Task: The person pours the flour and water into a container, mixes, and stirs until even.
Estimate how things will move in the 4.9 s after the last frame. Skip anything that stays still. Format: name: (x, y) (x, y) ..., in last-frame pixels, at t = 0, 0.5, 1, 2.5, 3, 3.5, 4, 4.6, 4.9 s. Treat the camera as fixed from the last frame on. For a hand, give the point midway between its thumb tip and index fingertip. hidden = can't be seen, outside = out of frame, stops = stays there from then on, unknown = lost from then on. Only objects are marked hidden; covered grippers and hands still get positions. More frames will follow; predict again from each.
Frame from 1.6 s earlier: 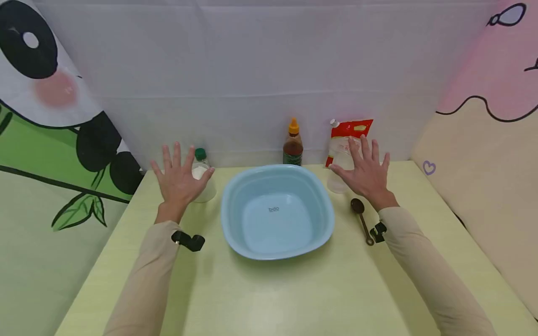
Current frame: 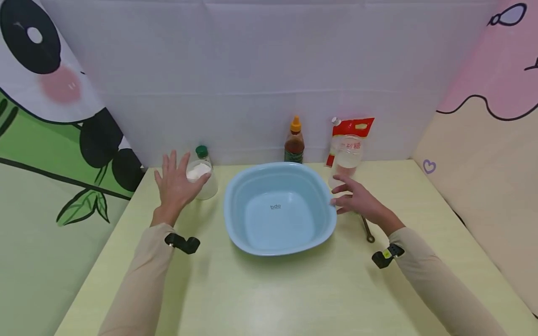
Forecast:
clear jar of flour: (203, 179) (203, 179) (203, 179) (203, 179) (204, 176) (203, 172) (202, 171) (214, 173) (227, 174)
left hand: (192, 164) (187, 167) (184, 171) (195, 171) (196, 168) (194, 163) (192, 162) (207, 164) (220, 167)

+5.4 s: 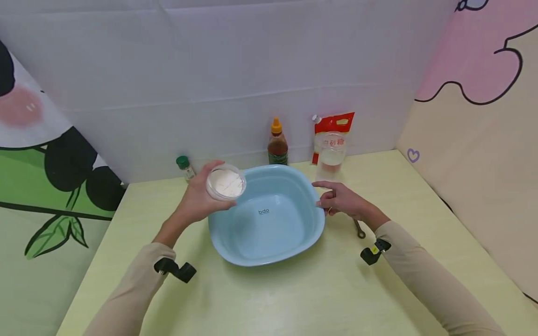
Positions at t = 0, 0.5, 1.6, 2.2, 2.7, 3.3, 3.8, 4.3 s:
clear jar of flour: (223, 186) (233, 190) (242, 188) (244, 185) (249, 185) (243, 180) (235, 178) (231, 182)
left hand: (222, 182) (235, 188) (249, 191) (252, 190) (255, 187) (249, 183) (242, 181) (237, 184)

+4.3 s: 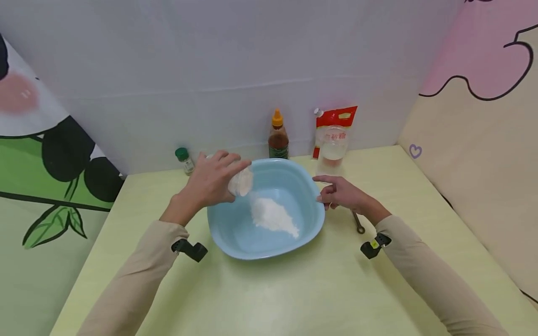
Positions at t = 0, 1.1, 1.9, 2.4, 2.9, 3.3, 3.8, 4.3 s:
clear jar of flour: (230, 176) (227, 173) (243, 181) (244, 181) (236, 177) (221, 172) (205, 166) (198, 165)
left hand: (236, 178) (233, 175) (247, 183) (248, 184) (236, 175) (219, 162) (196, 153) (188, 153)

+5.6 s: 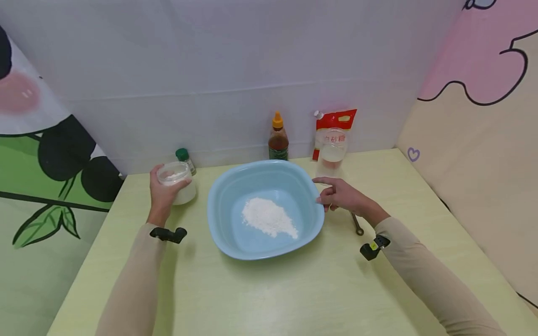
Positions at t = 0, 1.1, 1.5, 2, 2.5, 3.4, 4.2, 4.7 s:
left hand: (169, 171) (161, 169) (169, 161) (205, 198) (211, 213) stops
right hand: (306, 189) (307, 190) (307, 192) (308, 195) (307, 194) (329, 151) (326, 142) (324, 139)

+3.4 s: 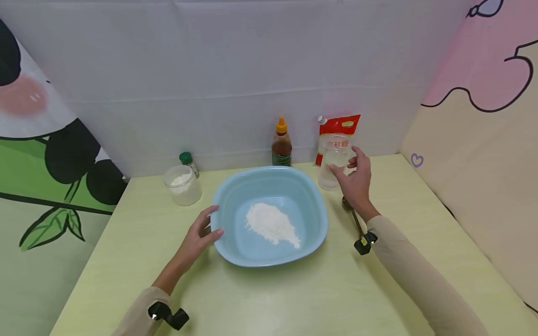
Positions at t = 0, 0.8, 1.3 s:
right hand: (333, 156) (329, 147) (327, 143)

